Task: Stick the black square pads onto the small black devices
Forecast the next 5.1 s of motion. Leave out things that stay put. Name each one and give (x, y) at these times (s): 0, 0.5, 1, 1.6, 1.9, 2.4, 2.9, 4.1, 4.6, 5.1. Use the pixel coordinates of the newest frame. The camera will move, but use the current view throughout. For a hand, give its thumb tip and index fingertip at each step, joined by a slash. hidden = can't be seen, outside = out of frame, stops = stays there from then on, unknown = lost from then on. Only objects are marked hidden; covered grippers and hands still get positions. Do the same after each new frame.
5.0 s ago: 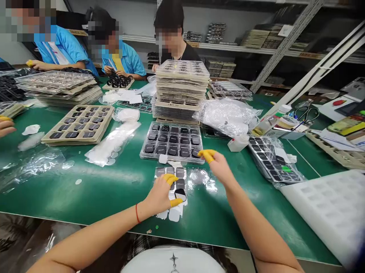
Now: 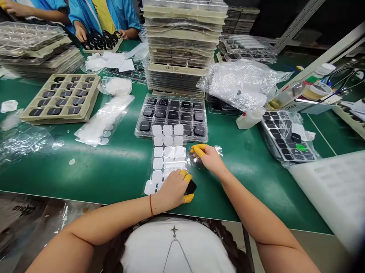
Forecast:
small black square device: (190, 187) (172, 152) (169, 158) (172, 162) (171, 159) (138, 158) (127, 153) (110, 154) (129, 165) (170, 155)
black square pad with logo: hidden hidden hidden hidden hidden hidden hidden (156, 180) (155, 172) (186, 173)
clear film sheet of black pads: (169, 150) (169, 150) (169, 150) (169, 150) (169, 150) (155, 154) (162, 150) (132, 167) (134, 166) (170, 168)
small white wiping cloth: hidden (178, 145) (176, 146) (170, 154) (190, 142) (182, 144) (175, 145) stops
left hand: (191, 194)/(189, 182) (171, 156)/(175, 148) (173, 162)/(172, 150) (174, 170)/(177, 156) (170, 165)/(171, 150) (138, 164)/(137, 151) (123, 156)/(126, 147) (111, 162)/(94, 138) (127, 171)/(109, 152) (172, 160)/(173, 144)
right hand: (194, 149)/(191, 150) (179, 149)/(178, 142) (180, 149)/(177, 144) (168, 162)/(163, 163) (187, 143)/(185, 144) (168, 150)/(170, 147) (181, 150)/(172, 145) (158, 133)/(158, 143) (163, 160)/(160, 150) (191, 153)/(189, 151)

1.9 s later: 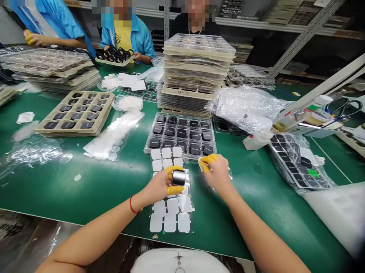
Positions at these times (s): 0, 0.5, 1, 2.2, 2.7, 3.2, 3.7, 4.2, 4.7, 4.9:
small black square device: (179, 177) (144, 175) (134, 169) (117, 174) (134, 187) (180, 173) (185, 188) stops
black square pad with logo: hidden hidden hidden hidden hidden (204, 175) (187, 185) stops
black square pad with logo: hidden hidden hidden (172, 208) (172, 200) (202, 199) stops
clear film sheet of black pads: (169, 171) (164, 173) (175, 172) (149, 192) (154, 193) (191, 197) stops
small white wiping cloth: (202, 163) (194, 164) (186, 164) stops
left hand: (183, 188)/(183, 170) (149, 184)/(147, 169) (136, 175)/(137, 164) (129, 185)/(116, 159) (142, 194)/(129, 175) (186, 182)/(186, 165) (188, 195)/(190, 179) (188, 197)/(191, 180) (187, 196)/(191, 179) (189, 197)/(193, 181)
right hand: (198, 163)/(196, 164) (178, 168)/(179, 166) (194, 170)/(184, 165) (173, 154)/(173, 164) (179, 184)/(175, 171) (204, 174)/(201, 172) (189, 180)/(186, 181) (190, 181)/(186, 181) (190, 181)/(187, 181) (182, 193)/(184, 182)

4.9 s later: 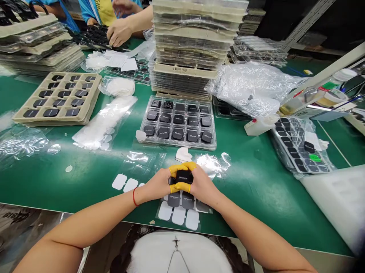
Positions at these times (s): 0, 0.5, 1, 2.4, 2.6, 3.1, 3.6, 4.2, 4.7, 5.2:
small black square device: (184, 177) (181, 102) hidden (179, 107) stops
small black square device: (168, 105) (168, 105) (167, 106) (176, 174) (174, 172) (175, 173) (169, 162) (169, 164) (169, 163) (175, 173)
black square pad with logo: (184, 177) (181, 101) hidden (179, 107) stops
black square pad with logo: hidden hidden hidden (186, 180) (186, 180) (186, 180) (186, 180) (181, 167) (182, 164) (176, 173)
clear film sheet of black pads: (188, 197) (188, 197) (188, 197) (188, 197) (188, 197) (188, 197) (181, 178) (179, 177) (180, 193) (180, 193)
small white wiping cloth: (183, 155) (183, 155) (183, 155) (182, 155) (170, 181) (181, 153) stops
left hand: (185, 187)/(189, 170) (177, 173)/(181, 174) (173, 168)/(177, 165) (181, 183)/(181, 167) (180, 185)/(182, 169) (181, 182)/(182, 165) (175, 172)/(174, 155) (176, 173)/(175, 157) (174, 172)/(175, 155) (180, 180)/(183, 164)
right hand: (178, 183)/(180, 171) (183, 99)/(182, 97) (166, 107)/(168, 103) (186, 158)/(184, 158) (177, 175)/(174, 176) (186, 158)/(185, 155) (188, 166)/(183, 161) (188, 167)/(186, 169) (187, 166)/(183, 165) (181, 170)/(179, 168)

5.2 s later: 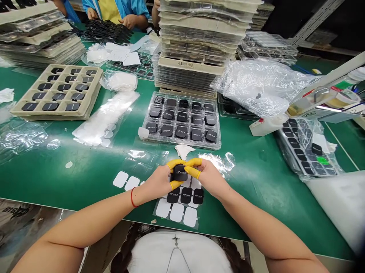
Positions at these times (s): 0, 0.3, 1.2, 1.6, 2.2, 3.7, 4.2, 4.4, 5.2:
small black square device: (179, 173) (179, 173) (182, 176) (178, 105) hidden (170, 101) stops
small black square device: (159, 100) (159, 100) (159, 100) (159, 100) (156, 99) (174, 168) (174, 164) (174, 164) (177, 168)
black square pad with logo: (180, 172) (180, 172) (183, 175) (177, 105) hidden (170, 101) stops
clear film sheet of black pads: (186, 192) (186, 192) (186, 192) (186, 192) (186, 192) (186, 192) (186, 192) (180, 181) (183, 187)
small white wiping cloth: (184, 151) (184, 151) (184, 151) (184, 151) (184, 151) (168, 175) (181, 147) (178, 153) (178, 153)
left hand: (183, 180)/(187, 164) (183, 180)/(187, 163) (184, 184)/(190, 168) (177, 165)/(179, 161) (175, 160)/(177, 155) (181, 180)/(185, 167) (180, 172)/(180, 154) (180, 173)/(178, 153) (182, 176)/(183, 158)
right hand: (185, 169)/(183, 168) (185, 170)/(183, 167) (175, 177)/(179, 170) (177, 102)/(177, 103) (153, 102)/(156, 98) (177, 173)/(171, 174) (186, 155)/(184, 149) (182, 165)/(176, 165) (182, 165)/(181, 164)

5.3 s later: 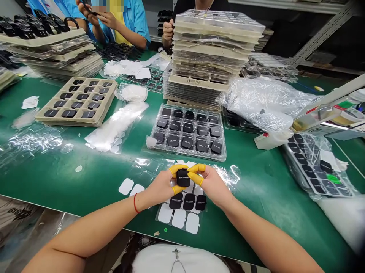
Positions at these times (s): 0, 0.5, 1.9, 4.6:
small black square device: (183, 177) (183, 177) (190, 110) hidden
black square pad with logo: (184, 178) (183, 177) (190, 110) hidden
clear film sheet of black pads: (188, 198) (188, 198) (171, 182) hidden
clear plastic tray of devices: (188, 130) (188, 130) (188, 130) (70, 92)
left hand: (187, 186)/(189, 168) (187, 185)/(188, 168) (167, 158)/(171, 154) unknown
right hand: (189, 174)/(187, 173) (189, 174)/(187, 172) (189, 107)/(187, 103) (58, 102)/(59, 104)

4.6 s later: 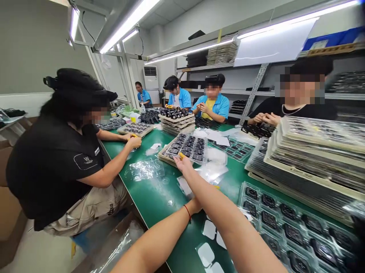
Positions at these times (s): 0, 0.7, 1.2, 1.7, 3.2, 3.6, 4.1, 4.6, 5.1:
small black square device: hidden outside outside outside outside (306, 268) (298, 264) (297, 261) outside
black square pad with logo: hidden (219, 192) outside outside hidden outside outside outside outside
clear film sheet of black pads: hidden (205, 193) outside outside outside outside outside outside outside
small white wiping cloth: outside outside outside hidden (303, 272) (301, 268) stops
clear plastic tray of devices: (187, 147) (239, 169) stops
right hand: (180, 151)/(178, 151) (264, 233)/(254, 229) outside outside outside outside outside outside outside

